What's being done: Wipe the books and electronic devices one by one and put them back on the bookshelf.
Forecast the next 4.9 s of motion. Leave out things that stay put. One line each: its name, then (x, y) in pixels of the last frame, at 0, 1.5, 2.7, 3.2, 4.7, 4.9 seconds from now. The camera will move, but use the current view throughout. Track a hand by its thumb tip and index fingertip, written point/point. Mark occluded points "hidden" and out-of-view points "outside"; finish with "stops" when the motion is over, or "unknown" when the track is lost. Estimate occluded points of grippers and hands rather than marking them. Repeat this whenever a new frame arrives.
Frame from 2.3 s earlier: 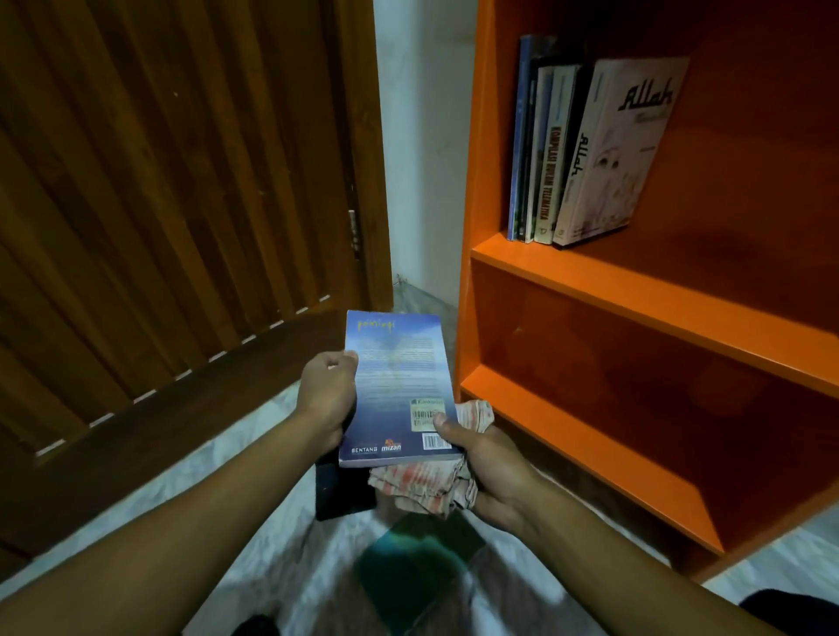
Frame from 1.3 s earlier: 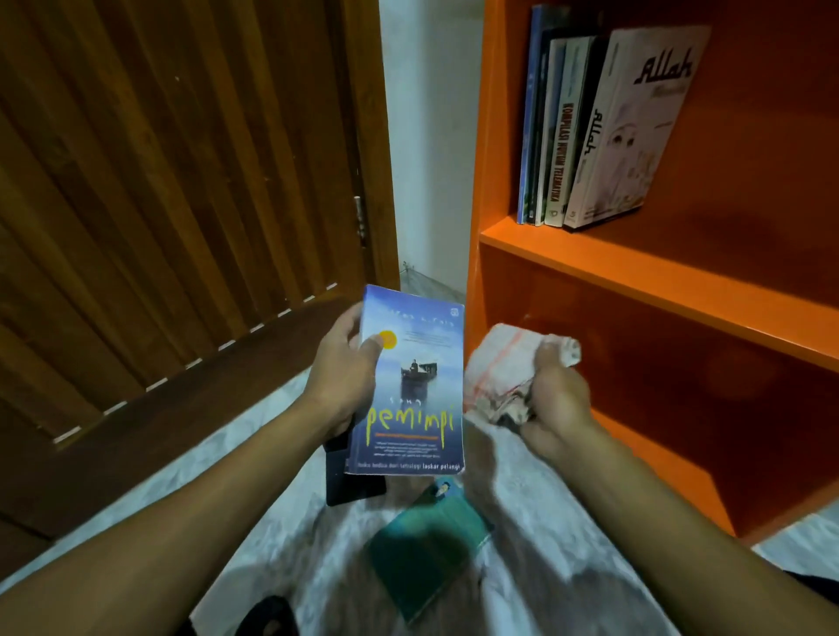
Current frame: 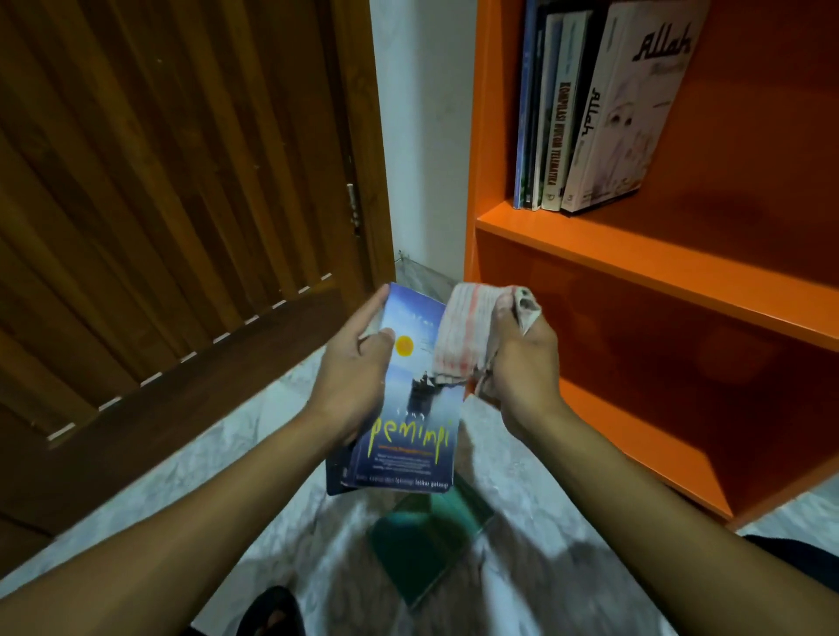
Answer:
blue paperback book: (410, 391) (468, 303) (644, 130) (659, 121) hidden hidden
white cloth with red stripes: (475, 333) (503, 377) (755, 199) (749, 217) (491, 438) (492, 428)
left hand: (386, 327)/(387, 284) (417, 282)/(424, 252) (592, 190)/(592, 178) (599, 181)/(590, 177) (407, 533)/(394, 505) (405, 517)/(401, 505)
right hand: (504, 297)/(484, 301) (490, 315)/(488, 306) (791, 111)/(794, 149) (782, 128)/(783, 135) (486, 408)/(485, 412) (499, 394)/(494, 399)

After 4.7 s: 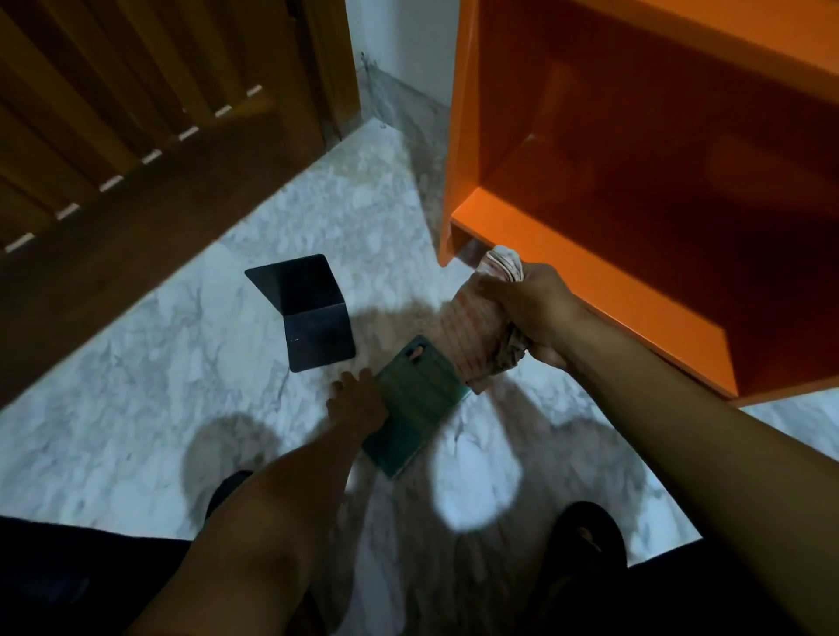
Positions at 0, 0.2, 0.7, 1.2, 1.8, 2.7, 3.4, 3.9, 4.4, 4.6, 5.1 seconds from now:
teal paperback book: (412, 405) (411, 406) (367, 309) (408, 246) (380, 264) (324, 227) (429, 356) (237, 145) (278, 185) (308, 209) (293, 260)
white cloth with red stripes: (480, 321) (481, 307) (498, 291) (507, 296) (505, 292) (400, 324) (491, 188) (330, 309) (442, 314) (432, 347) (415, 288)
left hand: (380, 408)/(366, 380) (377, 394)/(373, 382) (333, 278)/(319, 283) (337, 223)/(333, 240) (328, 189)/(337, 164) (251, 159)/(284, 150) (394, 225)/(425, 218) (175, 111)/(207, 92) (198, 117)/(234, 102) (228, 134)/(269, 131) (361, 176)/(241, 104)
right hand: (476, 283)/(475, 289) (494, 265)/(487, 271) (519, 273)/(509, 280) (472, 260)/(448, 267) (484, 242)/(447, 255) (412, 365)/(376, 329) (430, 185)/(450, 85) (350, 358)/(280, 308) (467, 250)/(425, 258) (417, 289)/(391, 280) (384, 297)/(369, 236)

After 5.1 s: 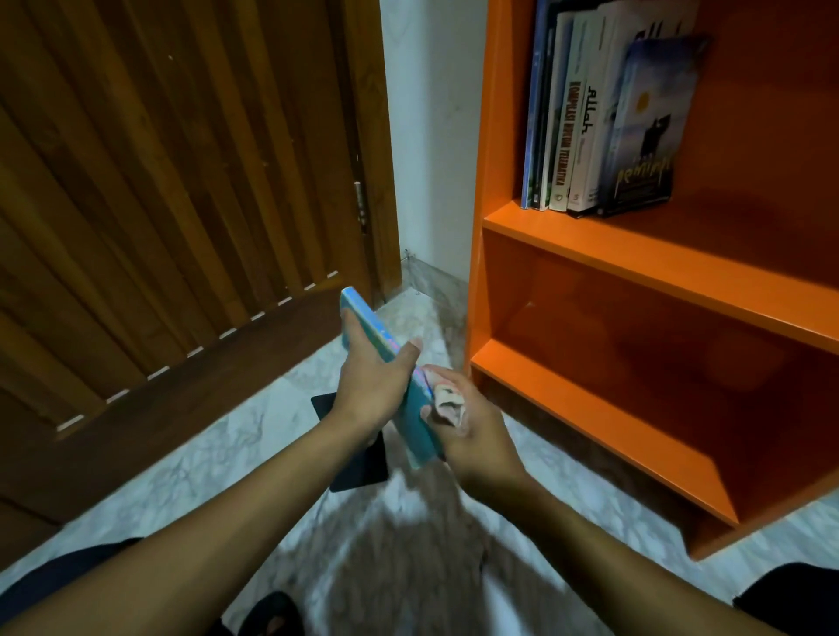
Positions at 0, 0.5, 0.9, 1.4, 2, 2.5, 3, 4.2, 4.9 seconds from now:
teal paperback book: (393, 376) (407, 374) (451, 396) (351, 334) (441, 415) (386, 356) (415, 337) (658, 119) (650, 154)
white cloth with red stripes: (447, 401) (485, 379) (494, 329) (414, 409) (492, 336) (398, 411) (468, 439) (766, 195) (681, 268)
left hand: (417, 336)/(354, 299) (373, 338)/(369, 314) (421, 343)/(420, 292) (310, 308)/(292, 277) (429, 358)/(445, 348) (348, 327)/(355, 320) (362, 294)/(373, 282) (615, 163)/(613, 153) (598, 163)/(587, 156)
right hand: (427, 406)/(421, 369) (496, 351)/(486, 355) (500, 341)/(482, 286) (432, 423)/(394, 403) (469, 338)/(474, 291) (403, 431)/(371, 408) (453, 385)/(464, 362) (822, 96)/(838, 109) (697, 202)/(687, 215)

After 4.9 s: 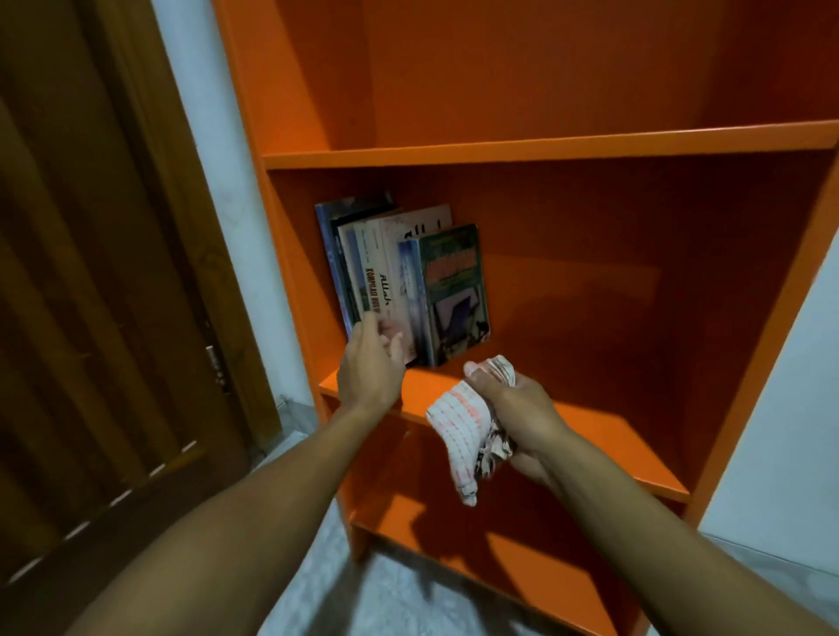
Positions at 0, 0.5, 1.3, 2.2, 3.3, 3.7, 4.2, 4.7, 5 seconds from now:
white cloth with red stripes: (469, 428) (292, 556) (302, 574) (316, 523) (325, 504) (230, 597) (323, 520) (272, 612) outside
left hand: (398, 333)/(388, 328) (170, 575)/(165, 541) outside (226, 547)/(246, 557) (203, 515)/(227, 509) (183, 510)/(203, 500) (160, 517)/(178, 507) (198, 508)/(216, 503) (195, 502)/(210, 493)
right hand: (465, 370)/(464, 379) (305, 525)/(289, 533) (306, 545)/(296, 558) (298, 504)/(315, 467) (319, 509)/(330, 452) outside/(223, 552) (322, 525)/(312, 504) outside/(246, 595) outside

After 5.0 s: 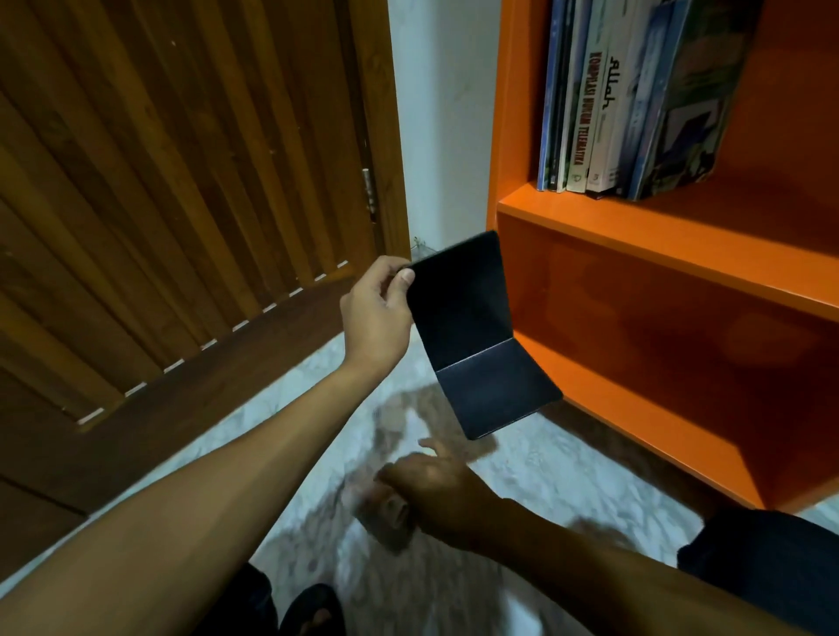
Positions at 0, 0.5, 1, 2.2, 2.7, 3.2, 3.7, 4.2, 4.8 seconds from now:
white cloth with red stripes: (383, 506) (522, 372) (405, 489) (465, 448) (450, 423) (520, 328) (444, 384) (479, 421) (503, 412)
black L-shaped bookend: (475, 338) (423, 337) (435, 333) (432, 361) (425, 309) (478, 403) (436, 326) (406, 331) (454, 347)
left hand: (406, 272)/(417, 269) (384, 271)/(395, 269) (384, 262)/(395, 261) (446, 290)/(378, 257) (383, 285)/(375, 245) (454, 327)/(481, 315) (379, 297)/(406, 277) (317, 284)/(339, 258) (425, 325)/(432, 303)
right hand: (400, 493)/(387, 488) (526, 386)/(518, 353) (395, 486)/(382, 478) (473, 397)/(455, 393) (470, 393)/(469, 408) (504, 331)/(508, 297) (450, 430)/(404, 386) (501, 421)/(474, 411) (511, 357)/(518, 382)

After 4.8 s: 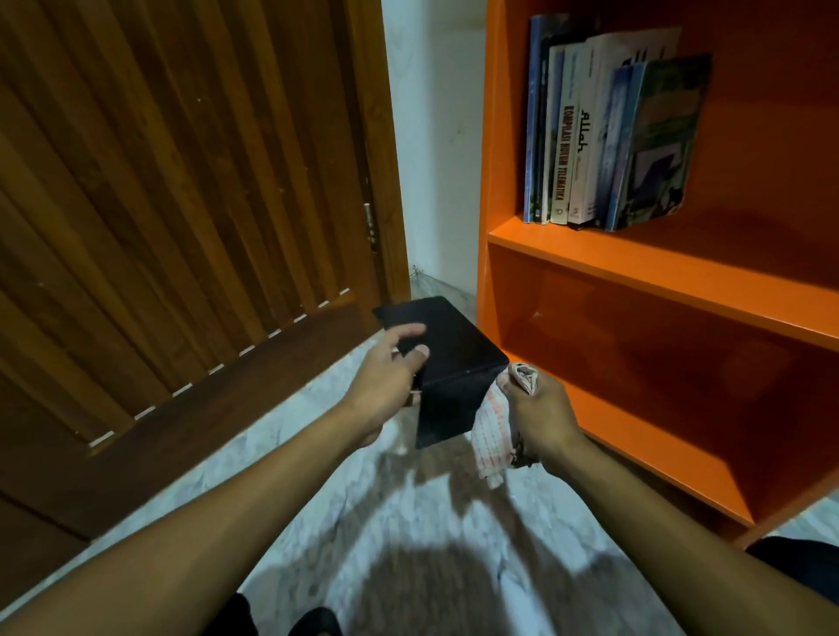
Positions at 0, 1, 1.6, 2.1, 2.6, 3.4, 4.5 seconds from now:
white cloth with red stripes: (496, 426) (500, 363) (465, 401) (502, 353) (451, 428) (493, 525) hidden
black L-shaped bookend: (448, 365) (456, 391) (443, 356) (446, 406) (412, 373) (421, 377) (700, 148)
left hand: (422, 344)/(428, 325) (441, 362)/(463, 337) (394, 343)/(412, 325) (414, 354)/(435, 351) (372, 339)/(391, 330) (390, 332)/(409, 330) (619, 252)/(657, 255)
right hand: (502, 374)/(509, 398) (469, 382)/(465, 327) (468, 434)/(434, 422) (507, 360)/(493, 339) (463, 447)/(435, 424) (458, 536)/(472, 524) (692, 68)/(736, 45)

